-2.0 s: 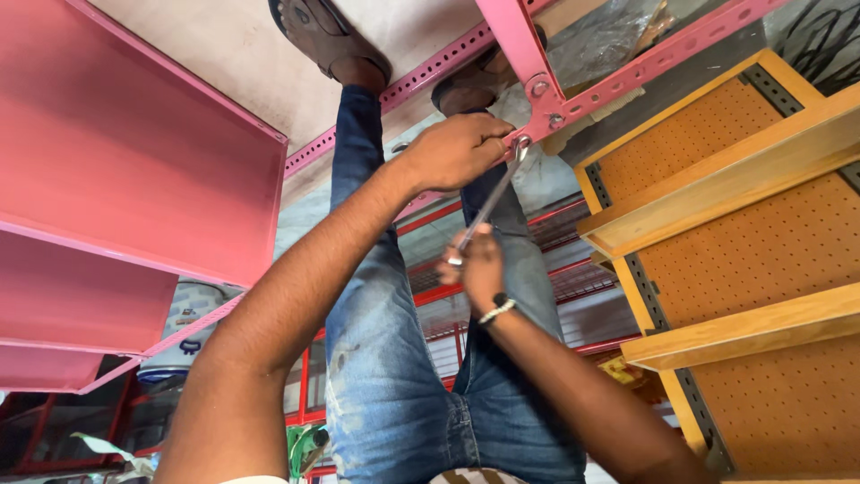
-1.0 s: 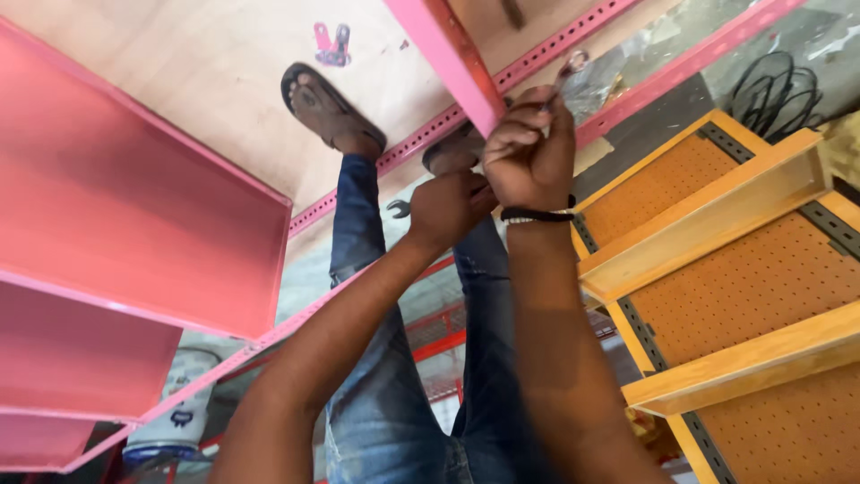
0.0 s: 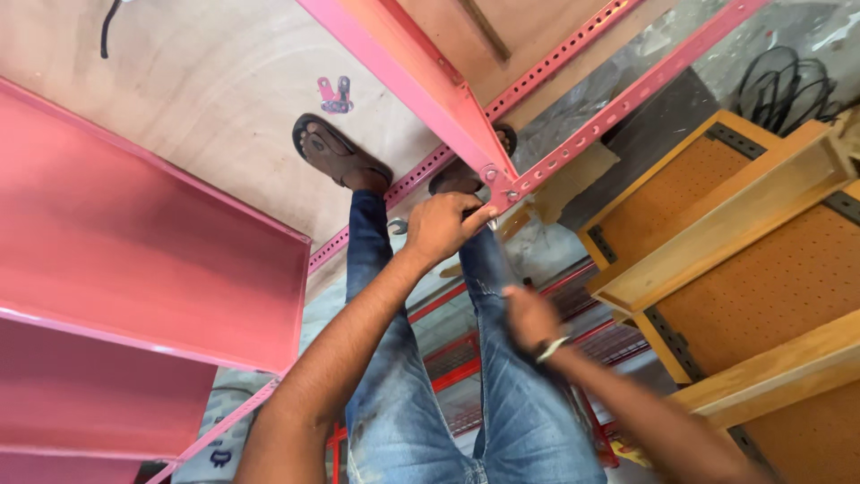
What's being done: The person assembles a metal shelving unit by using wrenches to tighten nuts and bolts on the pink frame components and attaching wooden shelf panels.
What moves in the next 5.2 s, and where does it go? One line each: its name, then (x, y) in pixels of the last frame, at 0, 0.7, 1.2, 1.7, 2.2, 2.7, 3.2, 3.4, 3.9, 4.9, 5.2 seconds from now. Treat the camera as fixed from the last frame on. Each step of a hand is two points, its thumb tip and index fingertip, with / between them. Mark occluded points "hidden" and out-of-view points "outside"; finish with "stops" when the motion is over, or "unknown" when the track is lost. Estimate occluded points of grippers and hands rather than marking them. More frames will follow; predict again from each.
long silver ring spanner: (504, 261) (437, 230) (538, 178) (553, 238) (554, 197) (473, 265) (420, 283) (435, 302) (546, 213) (537, 218) (469, 247)
open-ended steel wrench: (433, 221) (437, 223) (440, 224) (446, 225) (443, 224) (454, 226) (456, 223) (452, 222) (439, 216) (436, 216) (451, 208)
left hand: (495, 214)/(481, 214) (462, 217)/(481, 207) (492, 216)/(483, 211) (491, 252)/(488, 215) (491, 227)/(481, 216) (473, 201)/(485, 210) (467, 206)/(484, 214) (463, 192)/(483, 203) (473, 217)/(476, 218) (481, 211)/(475, 209) (462, 180)/(481, 202)
right hand: (512, 293)/(508, 296) (385, 233)/(375, 248) (572, 152)/(558, 168) (588, 254)/(597, 265) (596, 193)/(619, 187) (460, 295)/(443, 322) (386, 324)/(371, 344) (439, 359)/(426, 364) (579, 223)/(590, 232) (567, 229)/(570, 231) (461, 273)/(442, 296)

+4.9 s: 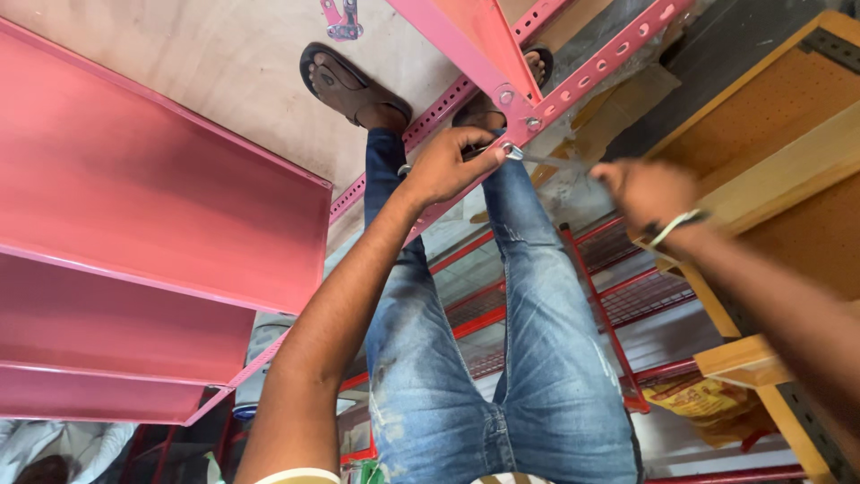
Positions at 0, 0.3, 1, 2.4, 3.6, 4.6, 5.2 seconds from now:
long silver ring spanner: (567, 164) (490, 196) (435, 241) (551, 198) (627, 16) outside outside
open-ended steel wrench: (450, 161) (468, 152) (473, 158) (464, 160) (523, 105) (533, 38) outside
left hand: (501, 156)/(496, 153) (480, 118)/(502, 146) (483, 127)/(494, 146) (520, 154)/(512, 154) (511, 126)/(535, 102) (541, 45)/(553, 26) (504, 81)/(489, 51)
right hand: (601, 177)/(605, 179) (480, 225)/(459, 249) (421, 275)/(409, 280) (572, 206)/(569, 227) (608, 62)/(613, 65) (586, 79)/(576, 91) outside

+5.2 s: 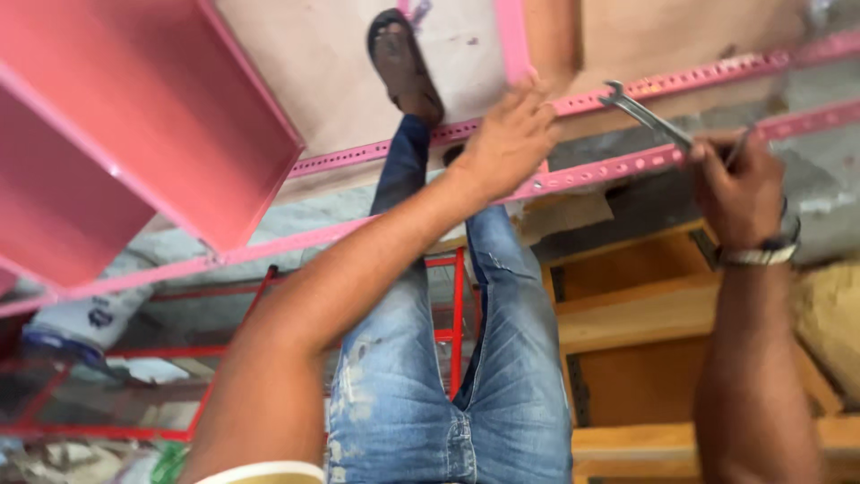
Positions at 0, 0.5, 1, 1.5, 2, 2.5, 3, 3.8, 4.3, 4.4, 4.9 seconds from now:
long silver ring spanner: (738, 148) (621, 78) (561, 72) (579, 77) (587, 78) (606, 81) (592, 144) (570, 240) (563, 208) (566, 201) (596, 192)
open-ended steel wrench: (654, 121) (597, 140) (563, 138) (534, 123) (541, 122) (563, 126) (590, 124) (590, 127) (585, 128) (586, 130) (595, 132)
left hand: (553, 153)/(555, 123) (538, 132)/(542, 125) (515, 153)/(525, 145) (505, 161)/(522, 142) (510, 164)/(520, 147) (515, 167)/(529, 149) (523, 164)/(536, 148) (528, 154)/(546, 144) (541, 152)/(548, 138) (545, 153)/(546, 140) (548, 162)/(550, 142)
right hand: (691, 145)/(692, 156) (639, 132)/(634, 126) (601, 123)/(597, 114) (573, 101)/(570, 108) (568, 91)/(572, 103) (591, 100)/(590, 109) unknown

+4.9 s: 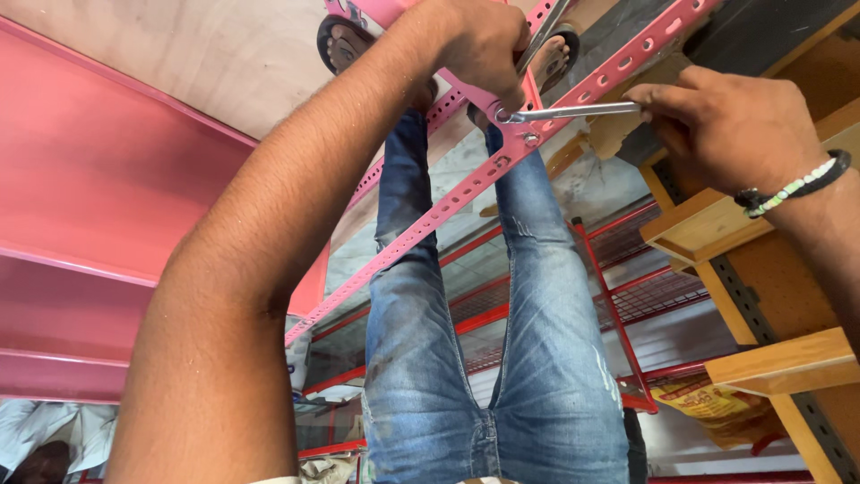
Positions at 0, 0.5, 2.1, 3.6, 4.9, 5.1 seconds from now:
long silver ring spanner: (578, 110) (554, 152) hidden (716, 35) outside outside
open-ended steel wrench: (543, 35) (539, 47) hidden (587, 96) (538, 30) (533, 25)
left hand: (504, 107)/(500, 78) (472, 120)/(505, 83) (493, 103)/(496, 92) (467, 108)/(464, 99) (535, 111)/(539, 51) (539, 105)/(540, 57)
right hand: (648, 122)/(639, 98) (589, 183)/(586, 174) unknown

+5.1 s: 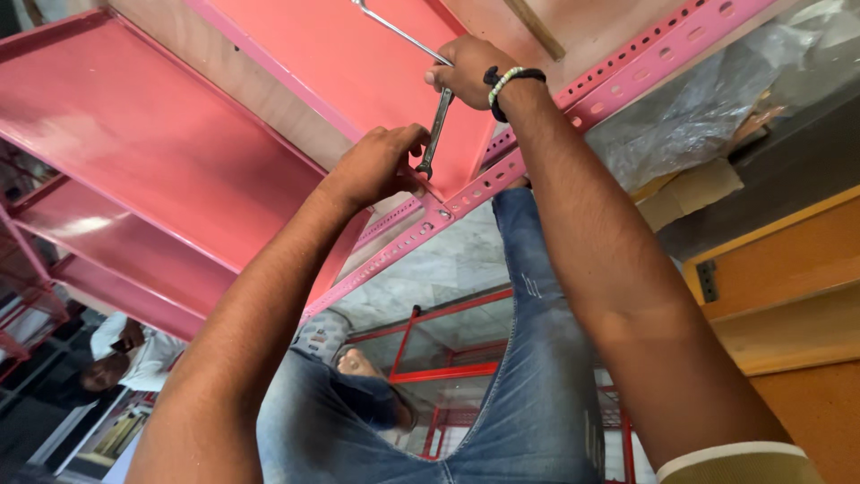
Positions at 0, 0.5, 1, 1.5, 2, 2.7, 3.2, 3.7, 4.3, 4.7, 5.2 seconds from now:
long silver ring spanner: (407, 36) (387, 54) (405, 46) (437, 27) outside hidden hidden hidden hidden (494, 227) (497, 178)
open-ended steel wrench: (438, 125) (432, 136) (441, 128) (455, 106) (443, 122) (442, 137) (442, 143) (454, 136) (467, 130) (475, 126) (489, 101)
left hand: (421, 183)/(422, 149) (426, 196)/(421, 163) (414, 177)/(416, 155) (430, 166)/(433, 152) (428, 142)/(425, 146) (426, 137)/(419, 143) (428, 135)/(418, 142) (435, 130)/(422, 139) (434, 138)/(419, 147) (442, 134)/(424, 142) (457, 138)/(436, 134)
right hand: (430, 76)/(445, 86) (417, 93)/(433, 106) (435, 90)/(441, 103) (451, 67)/(463, 81) (457, 36)/(476, 14) (442, 211)/(458, 202) (436, 220)/(451, 216) unknown

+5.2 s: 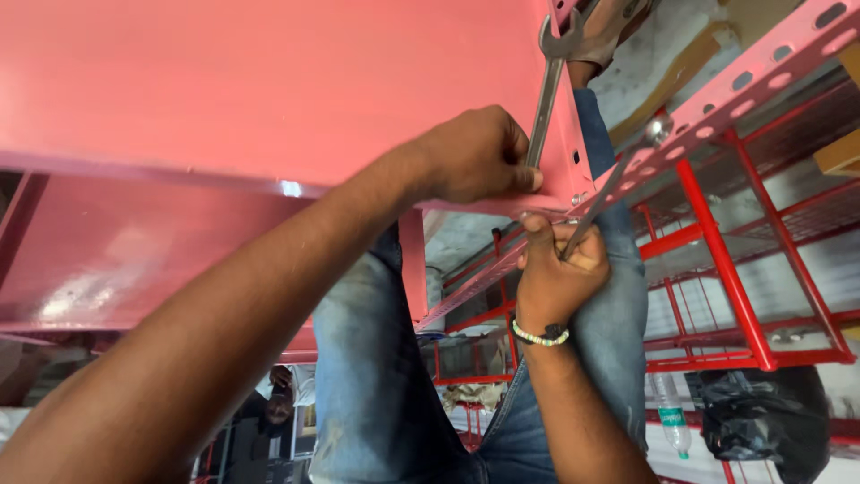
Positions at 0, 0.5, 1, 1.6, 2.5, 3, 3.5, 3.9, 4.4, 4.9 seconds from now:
long silver ring spanner: (605, 191) (610, 164) (595, 157) (589, 208) (545, 207) (439, 220) (447, 228) (448, 224) (586, 127) (665, 156)
open-ended steel wrench: (547, 101) (538, 106) (534, 104) (533, 98) (528, 93) (535, 105) (543, 100) (541, 97) (557, 76) (547, 85)
left hand: (530, 178)/(498, 183) (527, 203)/(508, 186) (518, 202)/(502, 176) (517, 195)/(518, 169) (508, 186)/(518, 164) (509, 193)/(518, 176) (513, 198)/(518, 177) (515, 195)/(510, 170) (525, 180)/(528, 160) (517, 195)/(510, 165)
right hand: (532, 211)/(548, 235) (532, 199)/(549, 223) (545, 203)/(558, 219) (634, 228)/(631, 219) (569, 244)/(560, 249) (410, 235)/(390, 231) (428, 235)/(396, 233) (440, 212)/(402, 212) (624, 127)/(625, 109) (694, 164)/(732, 151)

